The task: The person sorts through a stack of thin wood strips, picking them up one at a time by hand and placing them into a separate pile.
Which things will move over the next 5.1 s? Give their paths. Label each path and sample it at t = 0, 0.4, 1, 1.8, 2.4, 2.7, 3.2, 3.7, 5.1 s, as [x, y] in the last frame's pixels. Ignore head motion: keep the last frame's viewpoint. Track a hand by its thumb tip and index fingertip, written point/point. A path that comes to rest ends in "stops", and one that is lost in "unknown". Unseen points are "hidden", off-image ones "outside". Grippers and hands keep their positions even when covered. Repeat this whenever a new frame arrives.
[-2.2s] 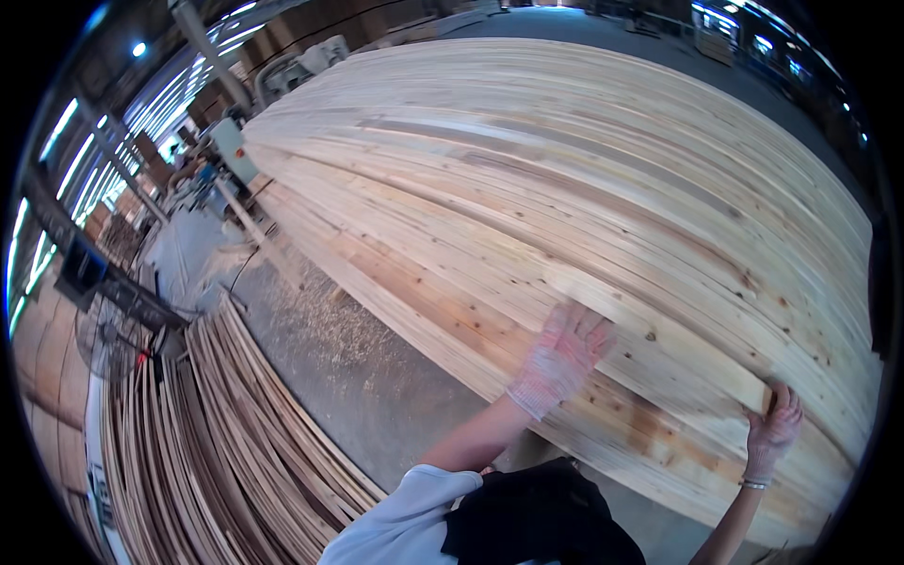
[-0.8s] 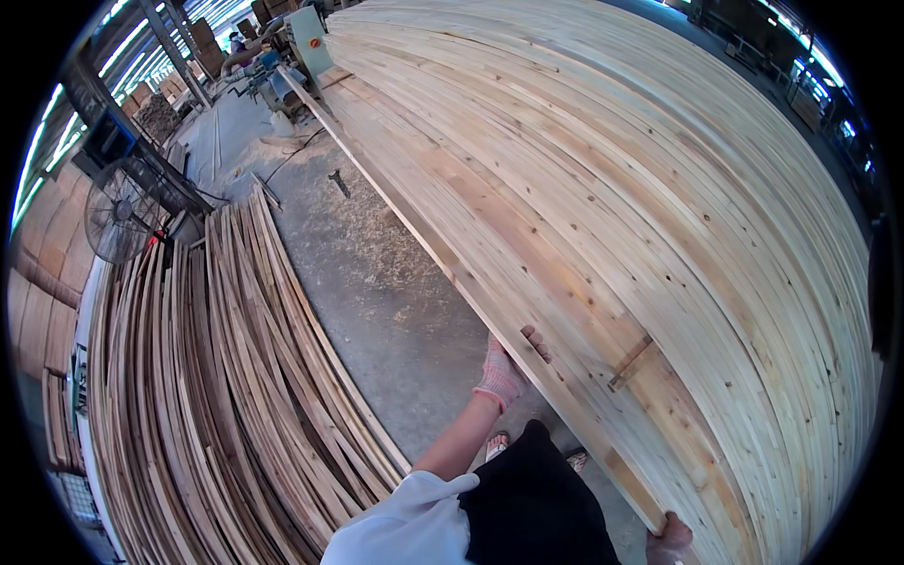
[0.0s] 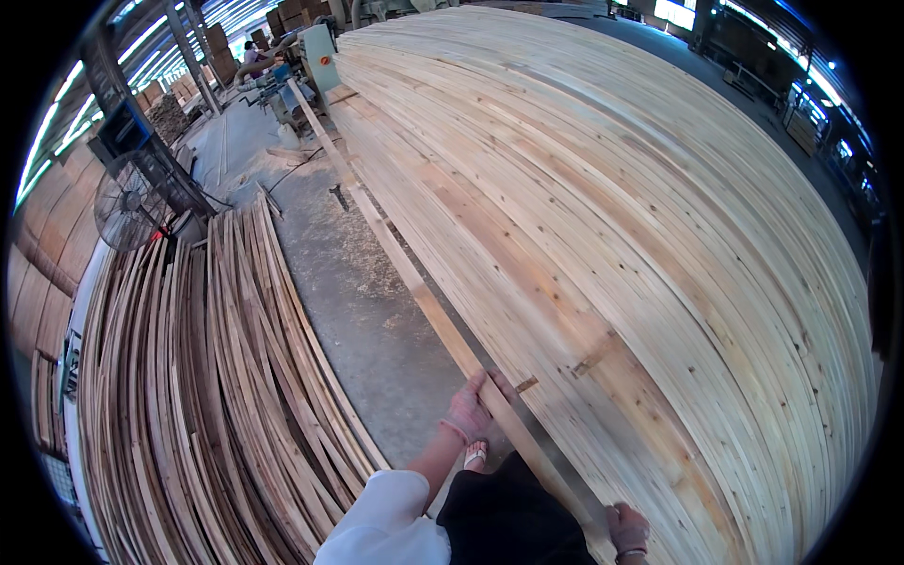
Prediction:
long thin wood strip: [455, 343] [541, 394] [478, 327] [419, 213] [534, 360] [550, 362] [457, 222] [398, 137] hidden
long thin wood strip: hidden hidden hidden hidden [697, 308] [697, 308] [696, 322] [643, 273] [475, 328]
left hand: [486, 371]/[499, 375] [529, 412]/[542, 415] [569, 447]/[574, 456] [469, 300]/[485, 302] [478, 352]/[493, 362] [472, 344]/[490, 348] [469, 319]/[480, 330] [622, 267]/[653, 281] [453, 290]/[482, 291]
right hand: [607, 509]/[615, 511] [647, 544]/[637, 556] outside [615, 456]/[616, 473] [586, 450]/[596, 451] [592, 468]/[583, 474] [753, 438]/[788, 430] [746, 445]/[782, 425] [624, 538]/[642, 527]

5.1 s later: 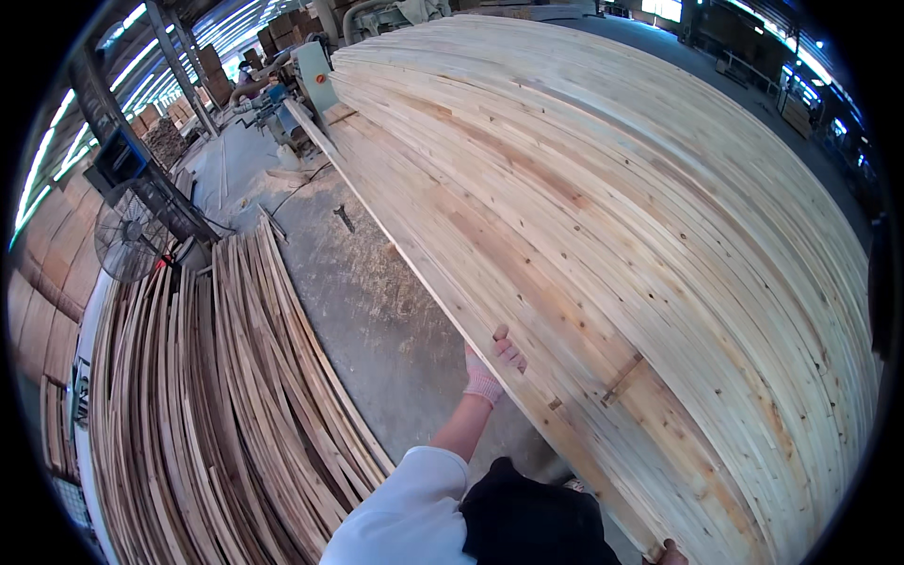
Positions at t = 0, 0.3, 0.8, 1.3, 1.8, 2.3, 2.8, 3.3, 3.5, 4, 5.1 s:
long thin wood strip: [497, 360] [482, 354] [467, 367] [524, 414] [530, 420] [499, 349] [481, 302] [497, 362] [503, 348] [486, 333] [378, 136]
long thin wood strip: hidden hidden hidden hidden hidden hidden hidden [687, 314] [687, 314] [687, 314] [622, 360]
left hand: [473, 324]/[504, 325] [455, 340]/[490, 336] [547, 446]/[563, 450] [546, 435]/[563, 440] [592, 484]/[603, 493] [557, 390]/[568, 395] [507, 345]/[527, 351] [512, 400]/[517, 405] [478, 350]/[487, 356] [544, 406]/[549, 416] [638, 344]/[662, 362]
right hand: [652, 550]/[668, 539] [624, 542]/[646, 529] [565, 486]/[586, 458] [672, 555]/[668, 559] outside [718, 547]/[711, 558] [635, 469]/[635, 482] [603, 483]/[622, 471] [627, 506]/[634, 512] [608, 444]/[621, 428] [730, 505]/[761, 484]

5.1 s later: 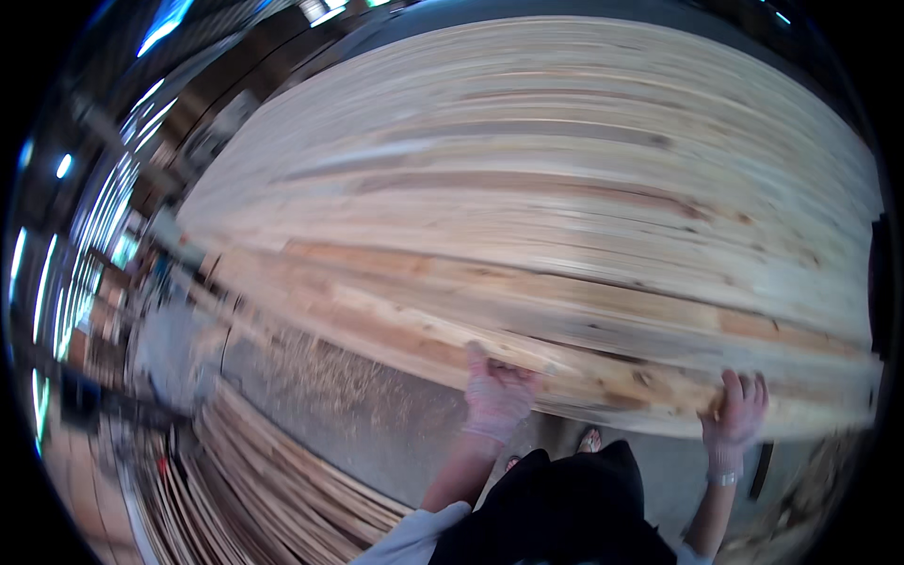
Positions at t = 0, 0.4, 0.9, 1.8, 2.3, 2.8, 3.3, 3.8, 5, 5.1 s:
long thin wood strip: [501, 346] [446, 390] [430, 411] [407, 416] [424, 429] [418, 418] [386, 382] [367, 369] hidden hidden
left hand: [466, 344]/[504, 343] [442, 385]/[453, 392] [399, 411]/[410, 415] [444, 443]/[455, 438] [525, 462]/[540, 460] [529, 457]/[541, 459] [408, 394]/[421, 395] [384, 400]/[399, 396] [462, 402]/[493, 407] [456, 385]/[489, 387]
right hand: [709, 410]/[730, 374] [717, 475]/[727, 459] [665, 494]/[673, 480] [635, 471]/[652, 463] [697, 474]/[700, 475] [760, 467]/[769, 471] [690, 450]/[698, 460] [508, 436]/[523, 435] [605, 384]/[630, 347] [672, 356]/[704, 317]

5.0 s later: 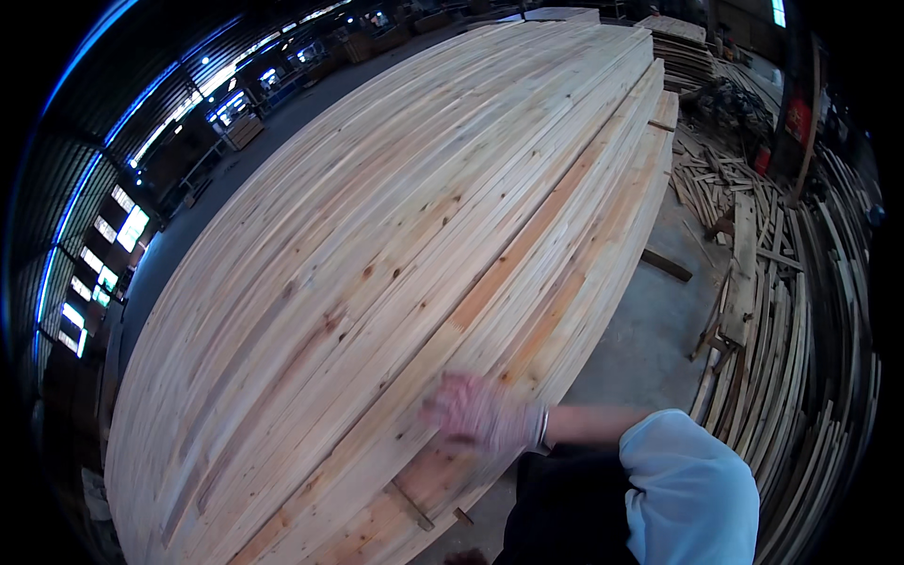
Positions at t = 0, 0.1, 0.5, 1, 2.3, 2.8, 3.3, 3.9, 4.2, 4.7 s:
long thin wood strip: [388, 407] [388, 407] [404, 395] [404, 460] outside outside outside outside outside outside
left hand: [422, 547]/[445, 525] [401, 545]/[422, 521] [341, 514]/[359, 479] [338, 521]/[355, 484] outside [501, 524]/[504, 505] [505, 509]/[504, 495] [514, 502]/[522, 487] outside/[433, 557] outside
right hand: [451, 448]/[431, 413] [464, 378]/[446, 334] [485, 341]/[470, 301] [513, 368]/[508, 340] [620, 386]/[608, 381] [551, 493]/[525, 478] [604, 356]/[615, 348] [657, 255]/[669, 246] [625, 318]/[637, 300] [510, 477]/[522, 465]

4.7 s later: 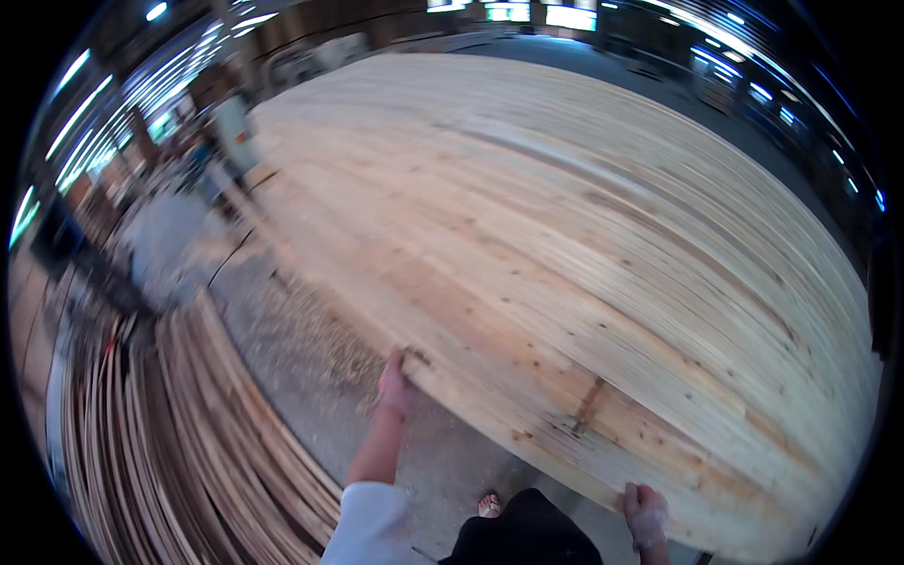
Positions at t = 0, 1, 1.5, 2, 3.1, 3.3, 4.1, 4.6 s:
long thin wood strip: [381, 335] [491, 440] hidden hidden hidden hidden hidden hidden
long thin wood strip: hidden [659, 362] [686, 379] [663, 370] [616, 400] [616, 402] [495, 409] [424, 410]
left hand: [407, 350]/[425, 352] [479, 389]/[495, 398] [538, 390]/[552, 400] [600, 375]/[622, 383] [635, 402]/[641, 397] [642, 410]/[645, 403] [521, 420]/[523, 421] [471, 439]/[478, 438]
right hand: [629, 491]/[633, 497] [583, 492]/[586, 491] [728, 432]/[755, 413] [729, 432]/[751, 423] [753, 510]/[763, 495] [755, 501]/[761, 493] [664, 547]/[674, 536] [596, 511]/[603, 514]

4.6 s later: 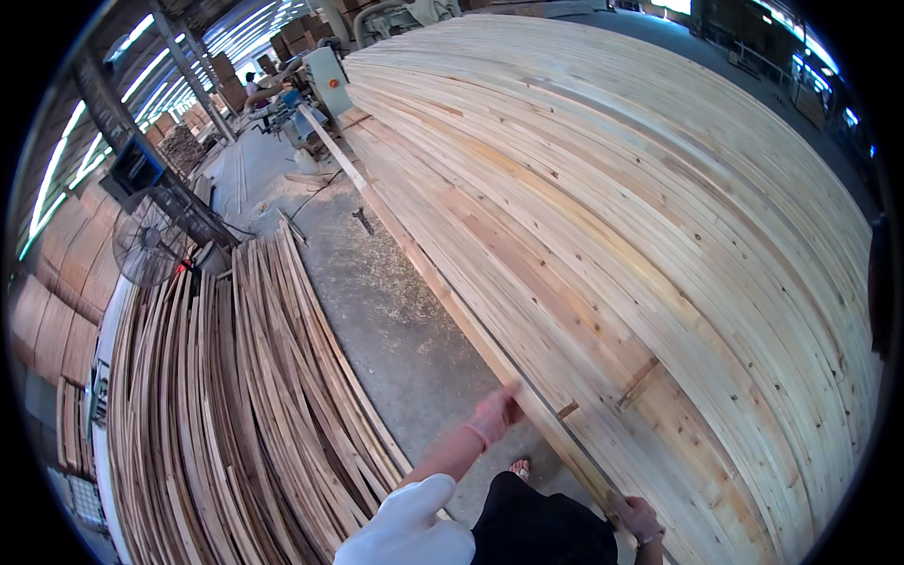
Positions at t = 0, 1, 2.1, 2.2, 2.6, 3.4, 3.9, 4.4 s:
long thin wood strip: [480, 343] [530, 370] [391, 292] [392, 289] [507, 296] [470, 136] [470, 136] hidden
long thin wood strip: hidden hidden hidden hidden [645, 270] [706, 368] [664, 438] [631, 506]
left hand: [519, 390]/[526, 392] [526, 369]/[541, 375] [566, 433]/[577, 436] [544, 398]/[555, 406] [561, 440]/[573, 448] [485, 343]/[501, 349] [621, 351]/[650, 370] [543, 352]/[557, 371]
right hand: [613, 498]/[618, 505] outside [576, 440]/[589, 427] [593, 464]/[607, 457] [560, 450]/[573, 427] [757, 465]/[785, 455] [692, 522]/[722, 514] outside

